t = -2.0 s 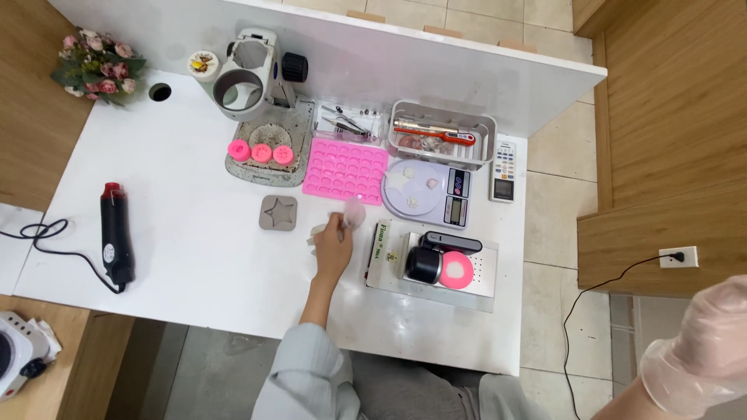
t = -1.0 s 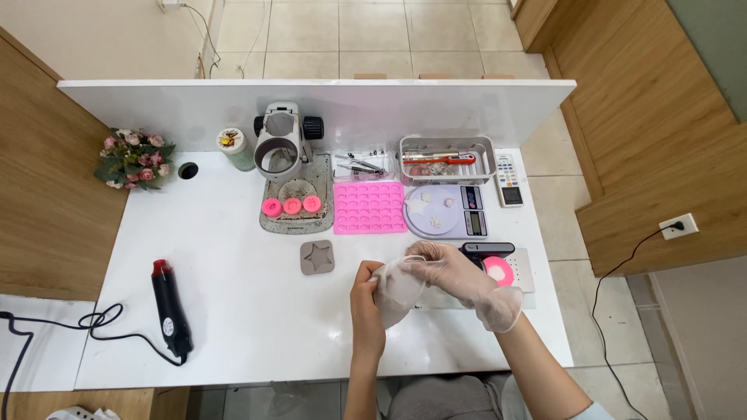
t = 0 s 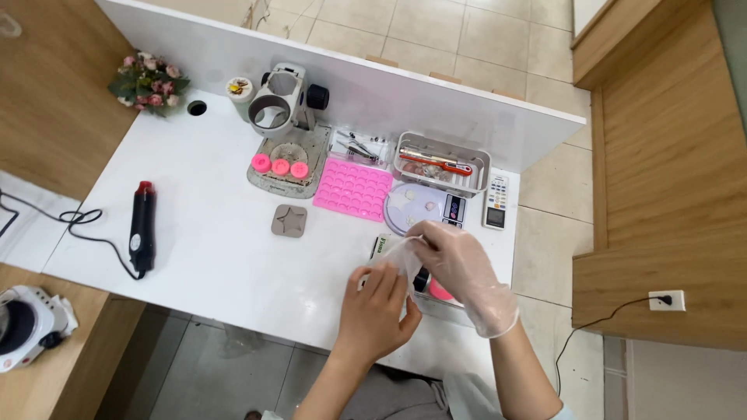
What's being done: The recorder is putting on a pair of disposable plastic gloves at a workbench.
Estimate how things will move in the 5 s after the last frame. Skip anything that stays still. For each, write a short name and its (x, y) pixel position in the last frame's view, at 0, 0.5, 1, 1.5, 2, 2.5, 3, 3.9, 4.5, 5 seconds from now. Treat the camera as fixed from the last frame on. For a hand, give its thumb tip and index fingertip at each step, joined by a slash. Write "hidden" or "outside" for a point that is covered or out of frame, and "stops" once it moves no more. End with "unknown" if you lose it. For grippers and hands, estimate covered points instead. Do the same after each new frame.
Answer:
translucent disposable glove: (399, 259) (398, 262) (385, 286) (355, 288) (331, 305) (343, 298) (413, 282) (550, 143) (429, 97) (382, 158)
left hand: (406, 295)/(400, 285) (399, 283)/(389, 270) (374, 297)/(369, 296) (346, 318)/(335, 322) (316, 309)/(276, 296) (318, 290)/(315, 250) (403, 269)/(408, 251) (503, 156)/(540, 145) (423, 138)/(433, 68) (327, 210)/(373, 120)
right hand: (412, 250)/(412, 240) (415, 276)/(418, 262) (401, 299)/(415, 291) (379, 279)/(388, 284) (362, 307)/(375, 302) (378, 306)/(391, 293) (441, 297)/(437, 275) (486, 136)/(469, 122) (456, 165)/(439, 161) (385, 213)/(411, 182)

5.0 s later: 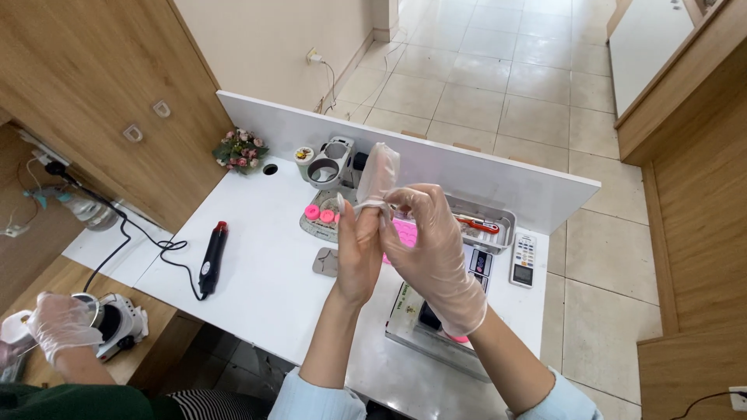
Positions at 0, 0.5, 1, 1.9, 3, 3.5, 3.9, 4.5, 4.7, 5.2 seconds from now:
translucent disposable glove: (377, 178) (335, 221) (360, 258) (393, 252) (410, 244) (401, 248) (414, 256) (421, 236) (425, 239) (442, 228)
left hand: (335, 201)/(377, 158) (286, 222)/(328, 180) (363, 264)/(359, 250) (391, 250)/(404, 244) (418, 252)/(417, 231) (438, 255)/(428, 239) (453, 264)/(447, 258) (441, 254)/(441, 230) (424, 243)/(429, 219) (462, 237)/(459, 216)
right hand: (381, 219)/(394, 194) (362, 304)/(365, 278) (410, 257)/(416, 224) (448, 234)/(448, 233) (457, 237)/(459, 233) (493, 237)/(486, 220) (478, 247)/(487, 244) (430, 197)/(419, 183) (472, 199)/(464, 168) (489, 224)/(495, 218)

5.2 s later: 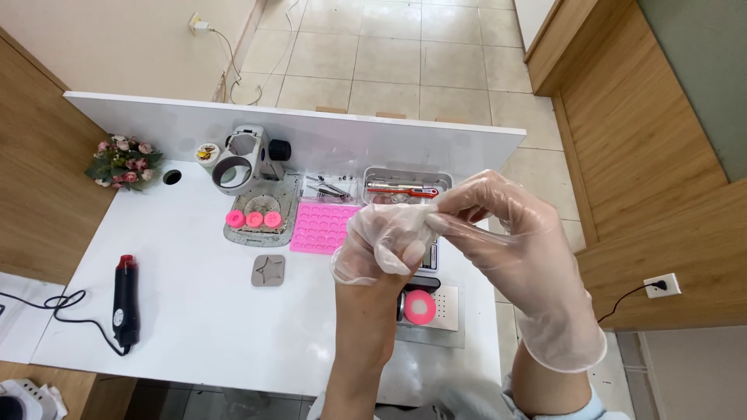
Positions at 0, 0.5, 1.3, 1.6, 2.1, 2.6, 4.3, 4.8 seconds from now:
translucent disposable glove: (383, 237) (393, 229) (372, 248) (359, 267) (370, 282) (363, 279) (337, 276) (336, 284)
left hand: (407, 243)/(399, 216) (384, 232)/(396, 209) (345, 244)/(372, 224) (357, 264)/(386, 249) (377, 267)/(392, 257) (369, 271)/(378, 261) (325, 275)/(326, 261) (319, 280)/(330, 267)
right hand: (435, 223)/(439, 214) (452, 203)/(458, 200) (431, 240)/(440, 218) (414, 261)/(419, 244) (417, 276)/(424, 246) (418, 265)/(429, 249) unknown

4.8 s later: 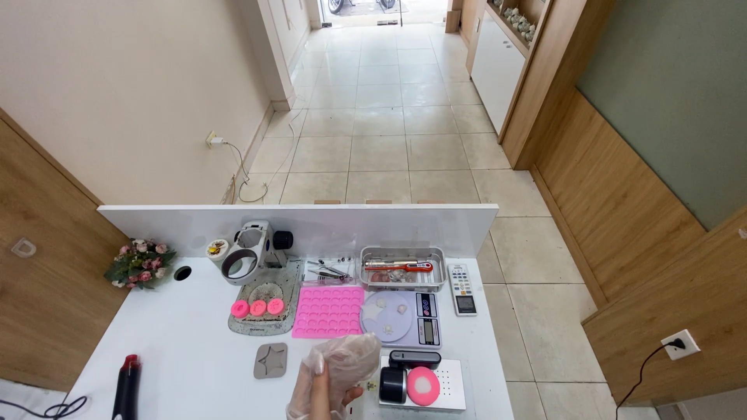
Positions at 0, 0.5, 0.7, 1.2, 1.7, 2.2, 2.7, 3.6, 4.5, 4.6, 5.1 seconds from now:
translucent disposable glove: (336, 367) (318, 387) (306, 363) (333, 362) (361, 355) (359, 351) (344, 359) (349, 373) (377, 339) (371, 335) (378, 330)
left hand: (319, 364)/(330, 350) (330, 376)/(322, 363) (322, 360)/(318, 342) (360, 358)/(354, 341) (368, 348)/(363, 336) (374, 346)/(371, 336) (361, 352)/(359, 336) (363, 359)/(363, 345) (368, 350)/(374, 322) (353, 345)/(371, 317) (374, 363)/(393, 344)

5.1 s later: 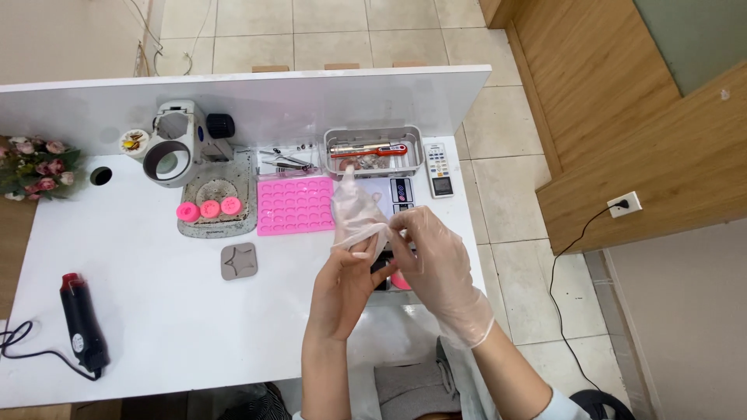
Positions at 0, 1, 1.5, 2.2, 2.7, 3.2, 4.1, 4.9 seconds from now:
translucent disposable glove: (356, 215) (327, 231) (372, 186) (337, 204) (352, 222) (345, 229) (365, 225) (288, 253)
left hand: (353, 248)/(371, 227) (339, 246)/(344, 234) (382, 228)/(363, 188) (335, 222)/(324, 175) (407, 288)/(362, 209) (389, 247)/(357, 220) (376, 244)/(372, 234) (318, 252)/(305, 261)
right hand: (384, 237)/(393, 229) (360, 237)/(369, 231) (348, 247)/(341, 235) (365, 263)/(370, 255) (409, 234)/(413, 227) (389, 238)/(394, 224) (419, 224)/(418, 223) (350, 241)/(339, 234)

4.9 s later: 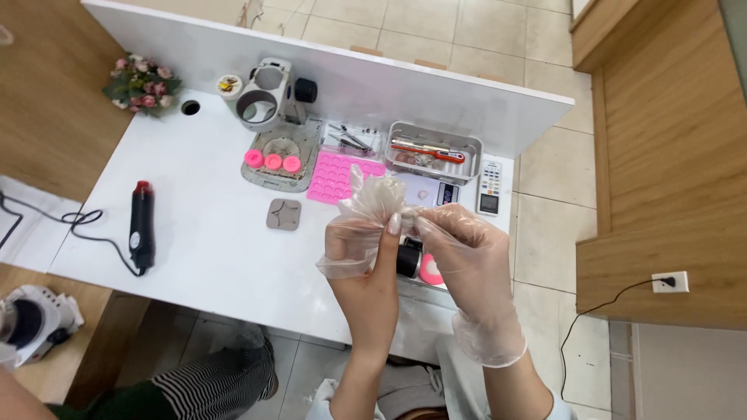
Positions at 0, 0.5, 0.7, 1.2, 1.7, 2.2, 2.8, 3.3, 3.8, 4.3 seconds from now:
translucent disposable glove: (364, 218) (323, 244) (327, 243) (371, 245) (421, 235) (413, 235) (408, 239) (411, 242) (403, 246) (402, 252)
left hand: (393, 225)/(378, 229) (349, 243)/(338, 253) (350, 246)/(339, 255) (384, 242)/(375, 237) (431, 245)/(421, 234) (415, 241)/(405, 223) (418, 251)/(407, 241) (428, 259)/(418, 249) (407, 244)/(401, 241) (400, 248)/(394, 244)
right hand: (423, 225)/(413, 216) (379, 235)/(378, 224) (382, 238)/(380, 225) (421, 242)/(421, 219) (477, 227)/(489, 219) (447, 233)/(454, 226) (484, 226)/(484, 208) (485, 228)/(494, 213) (462, 259)/(470, 237) (478, 232)/(487, 233)

